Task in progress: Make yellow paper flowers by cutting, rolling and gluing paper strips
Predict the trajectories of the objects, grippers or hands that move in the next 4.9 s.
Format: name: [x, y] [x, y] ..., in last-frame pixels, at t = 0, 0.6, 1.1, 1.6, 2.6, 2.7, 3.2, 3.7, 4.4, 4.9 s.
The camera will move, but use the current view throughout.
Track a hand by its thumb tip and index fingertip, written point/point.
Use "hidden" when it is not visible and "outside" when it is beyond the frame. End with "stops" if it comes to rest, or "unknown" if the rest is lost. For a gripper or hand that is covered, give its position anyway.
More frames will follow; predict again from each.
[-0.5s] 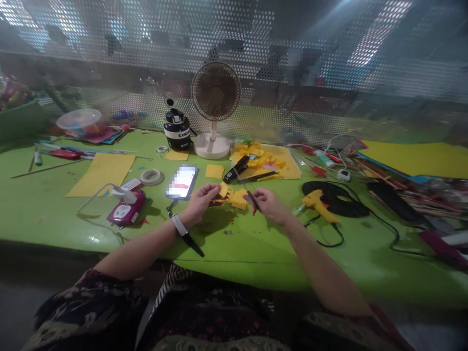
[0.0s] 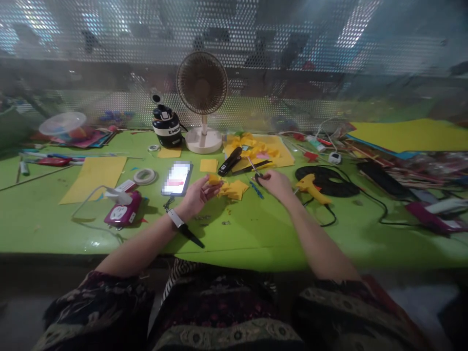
small cut yellow paper piece: [214, 180] [211, 181] [211, 183] [220, 184] [205, 182] [205, 182] [209, 186] [206, 183] stops
folded yellow paper square: [237, 189] [237, 189] [237, 189] [237, 189] [237, 189] [237, 189] [237, 188] [228, 188] stops
left hand: [210, 176]/[216, 180] [215, 185]/[213, 174] [217, 185]/[211, 169] [221, 188]/[222, 178] [212, 183]/[211, 179] [210, 182]/[211, 179] [216, 185]/[219, 183] [222, 183]/[227, 188] [228, 197]/[230, 190] [227, 195]/[229, 192]
right hand: [254, 179]/[263, 182] [256, 182]/[264, 184] [254, 180]/[257, 181] [226, 189]/[231, 196] [238, 193]/[238, 197] [239, 191]/[239, 194] [240, 197]/[245, 199] [237, 191]/[232, 191] [231, 191]/[233, 194] [230, 192]/[234, 194]

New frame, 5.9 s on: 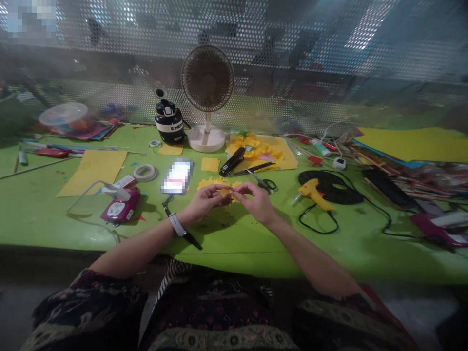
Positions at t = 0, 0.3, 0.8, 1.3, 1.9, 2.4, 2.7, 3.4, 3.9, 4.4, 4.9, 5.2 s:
left hand: [229, 196]/[230, 190] [231, 198]/[228, 203] [230, 197]/[227, 201] [230, 196]/[226, 199] [228, 196]/[224, 198] [230, 198]/[224, 200] [229, 197]/[223, 200] [228, 190]/[228, 194] [226, 190]/[224, 195] [230, 198]/[229, 200] [231, 200]/[233, 200] [232, 199]/[234, 201]

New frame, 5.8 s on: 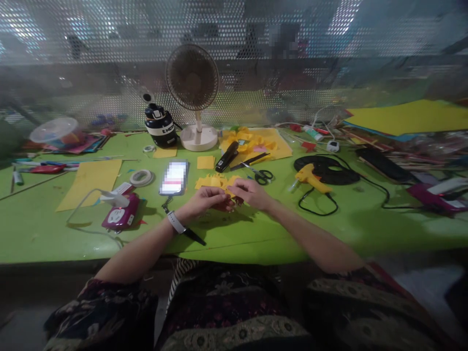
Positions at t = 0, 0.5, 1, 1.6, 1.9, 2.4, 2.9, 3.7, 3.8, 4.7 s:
black-handled scissors: [258, 174] [258, 174] [258, 174] [256, 172] [257, 172] [264, 174] [236, 186] [230, 192] stops
folded yellow paper square: [227, 191] [227, 190] [227, 185] [224, 185] [223, 182] [219, 179] [212, 173] stops
left hand: [229, 196]/[229, 201] [230, 196]/[228, 204] [230, 191]/[226, 195] [226, 186]/[223, 189] [221, 183]/[220, 186] [219, 181]/[218, 182] [211, 175]/[210, 177] [212, 176]/[211, 179] stops
right hand: [226, 188]/[234, 196] [227, 188]/[235, 197] [226, 185]/[233, 194] [248, 173]/[251, 178] [262, 181]/[265, 176] [269, 178]/[271, 178] [227, 194]/[234, 191] [221, 201]/[232, 197] stops

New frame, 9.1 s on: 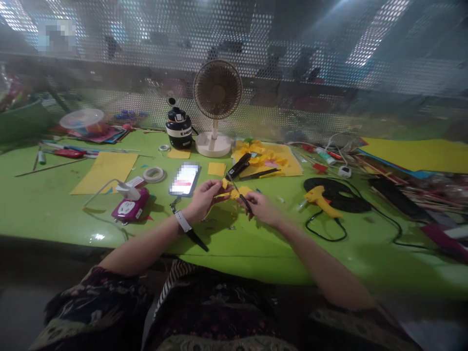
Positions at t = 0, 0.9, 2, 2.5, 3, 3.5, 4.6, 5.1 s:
black-handled scissors: [242, 197] [265, 187] [270, 193] stops
folded yellow paper square: [225, 182] [227, 184] [222, 180] [218, 176] [214, 178] [230, 177] [226, 184] [230, 180]
left hand: [223, 183]/[221, 185] [224, 183]/[226, 184] [217, 177]/[221, 175] [215, 180]/[217, 171] [214, 172]/[211, 173] [221, 177]/[222, 175] [228, 187]/[228, 173] [224, 186]/[227, 173]
right hand: [233, 200]/[244, 205] [261, 191]/[271, 196] [240, 198]/[236, 195] [239, 194]/[238, 195] [221, 191]/[226, 188] [235, 182]/[239, 183] [222, 193]/[224, 198] [237, 187]/[237, 190]

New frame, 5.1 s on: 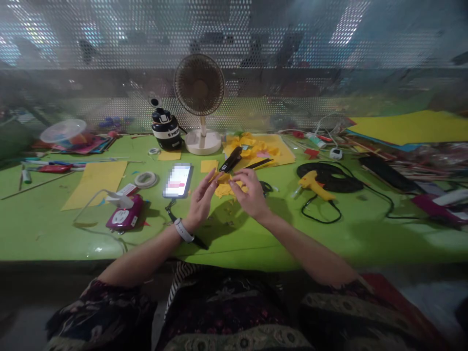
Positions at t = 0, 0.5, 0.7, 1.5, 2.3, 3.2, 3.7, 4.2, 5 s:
folded yellow paper square: [221, 176] [222, 180] [222, 181] [226, 185] [227, 188] [227, 191] [224, 188] [224, 187] [227, 186]
left hand: [216, 183]/[217, 170] [219, 186]/[216, 165] [221, 189]/[217, 164] [219, 183]/[220, 172] [226, 189]/[229, 187] [225, 190]/[227, 187] [226, 193]/[227, 184] [226, 192]/[228, 184] [224, 188]/[223, 184]
right hand: [229, 182]/[230, 186] [227, 183]/[229, 185] [224, 186]/[227, 187] [232, 190]/[236, 192] [233, 190]/[236, 191] [231, 193]/[235, 194] [231, 192]/[235, 195] [230, 191]/[235, 194] [227, 187]/[235, 186]

